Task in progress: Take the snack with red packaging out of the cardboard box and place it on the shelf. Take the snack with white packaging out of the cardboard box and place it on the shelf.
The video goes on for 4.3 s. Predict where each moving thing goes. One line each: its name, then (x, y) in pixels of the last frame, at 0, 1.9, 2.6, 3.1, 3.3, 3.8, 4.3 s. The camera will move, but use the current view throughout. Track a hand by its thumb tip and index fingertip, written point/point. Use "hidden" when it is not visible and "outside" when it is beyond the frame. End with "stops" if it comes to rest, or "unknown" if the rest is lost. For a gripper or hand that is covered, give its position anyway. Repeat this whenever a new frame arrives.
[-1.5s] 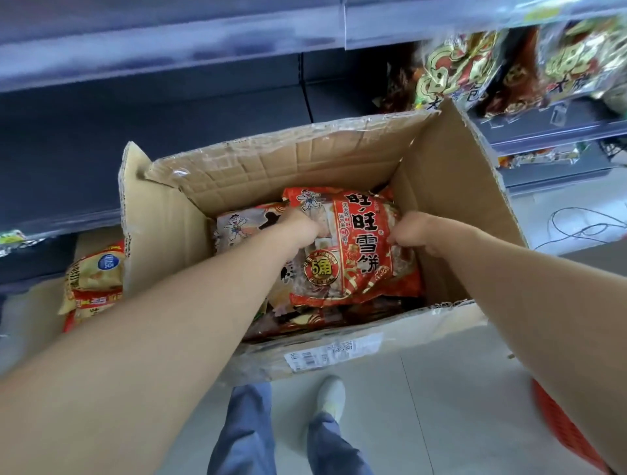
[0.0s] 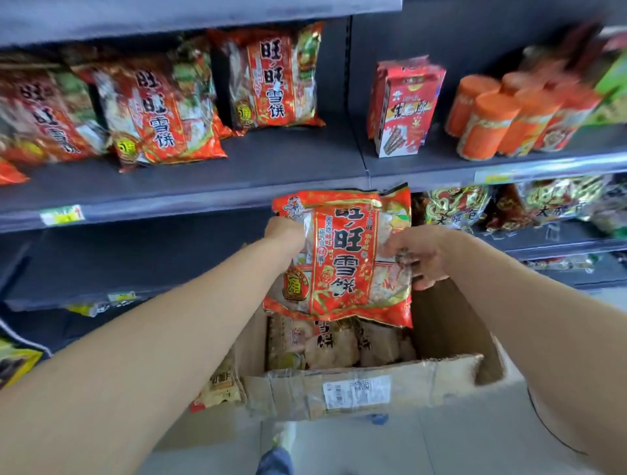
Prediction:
red rice cracker bag: (343, 257) (281, 122) (275, 116) (265, 150) stops
white rice cracker bag: (313, 343) (313, 343) (313, 343) (313, 343) (313, 343) (318, 336) (337, 318)
left hand: (294, 231)/(300, 235) (239, 112)/(220, 97) (244, 125)/(243, 114) unknown
right hand: (379, 258)/(383, 252) (291, 108)/(308, 95) (289, 120)/(296, 109) (344, 251)/(341, 255) (349, 292)/(349, 292) (330, 326)/(340, 324) (350, 330)/(353, 328)

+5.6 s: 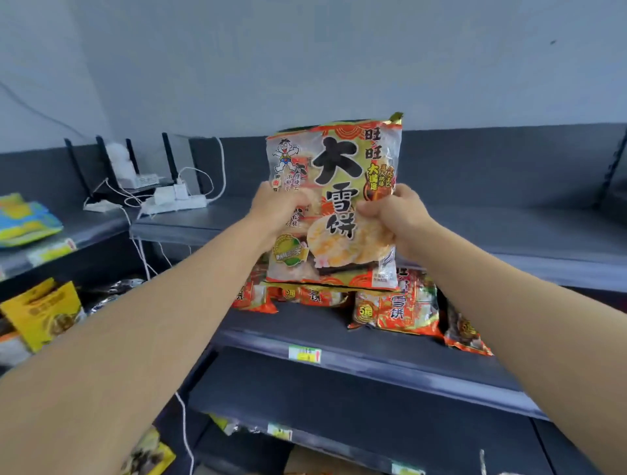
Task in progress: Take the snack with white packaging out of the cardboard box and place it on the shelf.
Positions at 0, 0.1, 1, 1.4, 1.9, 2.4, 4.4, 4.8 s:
white rice cracker bag: (333, 204) (313, 188) (266, 156) (267, 163) stops
left hand: (316, 198)/(296, 188) (290, 190)/(275, 177) (242, 167)/(231, 139) (241, 169)/(235, 149) (245, 173)/(238, 152) (264, 164)/(269, 155) outside outside
right hand: (353, 203)/(368, 191) (329, 186)/(348, 174) (272, 157)/(283, 148) (270, 164)/(282, 153) (275, 176)/(287, 159) (280, 176)/(288, 162) outside outside

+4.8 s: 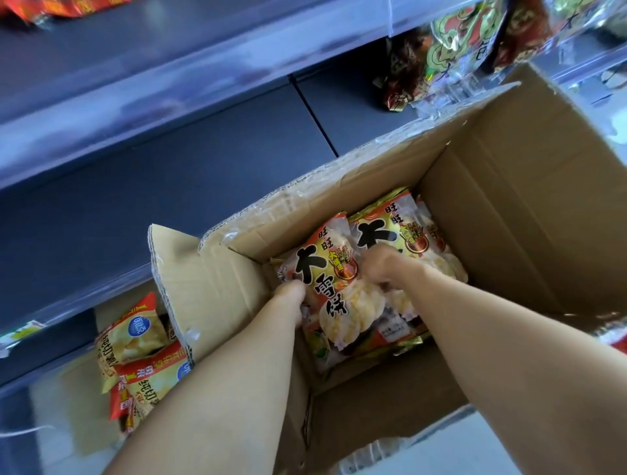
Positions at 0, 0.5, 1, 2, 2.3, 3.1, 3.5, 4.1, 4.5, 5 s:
white rice cracker bag: (335, 289) (363, 312) hidden hidden hidden hidden hidden hidden hidden hidden

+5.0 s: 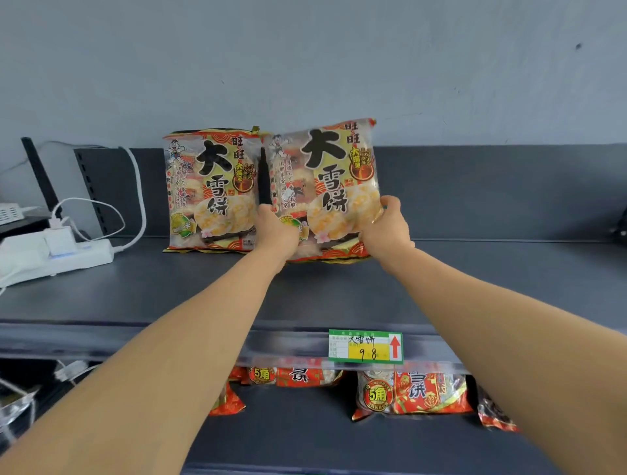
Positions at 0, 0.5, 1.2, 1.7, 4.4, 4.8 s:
white rice cracker bag: (323, 191) (314, 203) stops
left hand: (291, 232)/(276, 211) (273, 230)/(275, 212) (275, 248)/(260, 225) (336, 237)/(345, 212) outside outside
right hand: (364, 222)/(378, 199) (344, 237)/(360, 217) (354, 246)/(366, 225) (377, 238)/(374, 213) outside outside

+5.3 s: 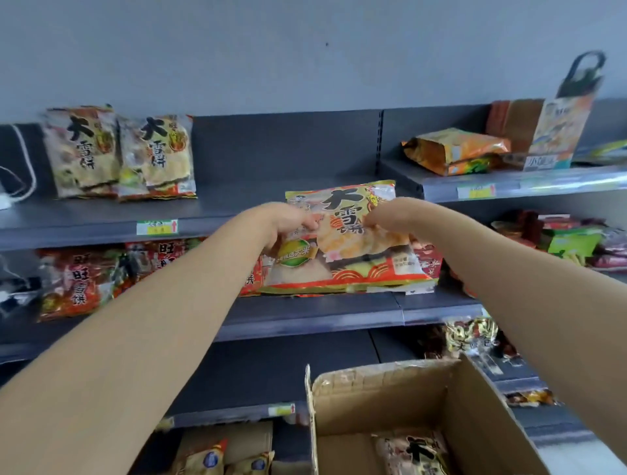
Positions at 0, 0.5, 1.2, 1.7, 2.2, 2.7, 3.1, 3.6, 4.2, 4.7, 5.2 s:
white rice cracker bag: (345, 238) (256, 134) (236, 143) stops
white rice cracker bag: (411, 455) (411, 455) (411, 455) (411, 455) (411, 455) (411, 455) (411, 455) outside (411, 465) (416, 406) (403, 304)
left hand: (319, 230)/(311, 234) (221, 152)/(211, 122) (209, 152)/(200, 133) (209, 150)/(202, 140) (284, 168)/(293, 156) (398, 347)/(406, 344) (390, 426)/(395, 429) (400, 471)/(379, 448) (396, 447)/(370, 418) (396, 387)/(386, 388) (382, 288)/(353, 265)
right hand: (369, 219)/(377, 222) (270, 131)/(293, 120) (244, 146)/(262, 133) (250, 153)/(262, 136) (295, 171)/(295, 160) (427, 344)/(434, 353) (436, 433)/(446, 435) (428, 469)/(444, 458) (420, 449)/(426, 452) (422, 380)/(430, 383) (414, 286)/(425, 279)

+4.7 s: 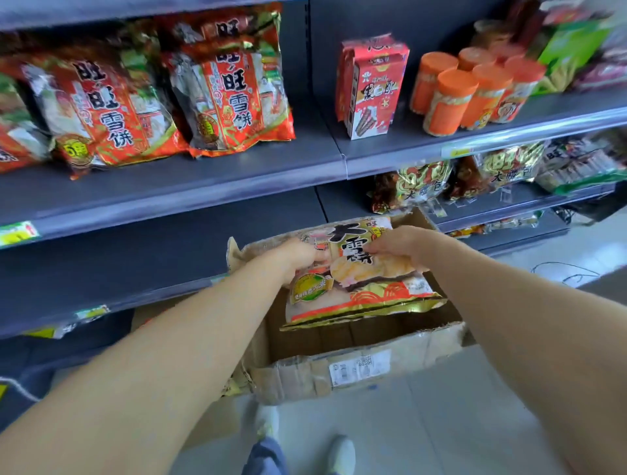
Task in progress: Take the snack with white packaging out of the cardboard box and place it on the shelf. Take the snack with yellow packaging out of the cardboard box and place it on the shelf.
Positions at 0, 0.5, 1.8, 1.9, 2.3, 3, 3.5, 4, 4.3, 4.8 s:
white rice cracker bag: (355, 272) (335, 147) outside outside outside outside outside outside outside hidden
left hand: (331, 256)/(321, 258) (292, 120)/(245, 83) outside outside outside outside outside outside outside outside
right hand: (363, 246)/(373, 245) (347, 107)/(371, 99) outside outside outside outside outside outside outside (27, 323)/(37, 312)

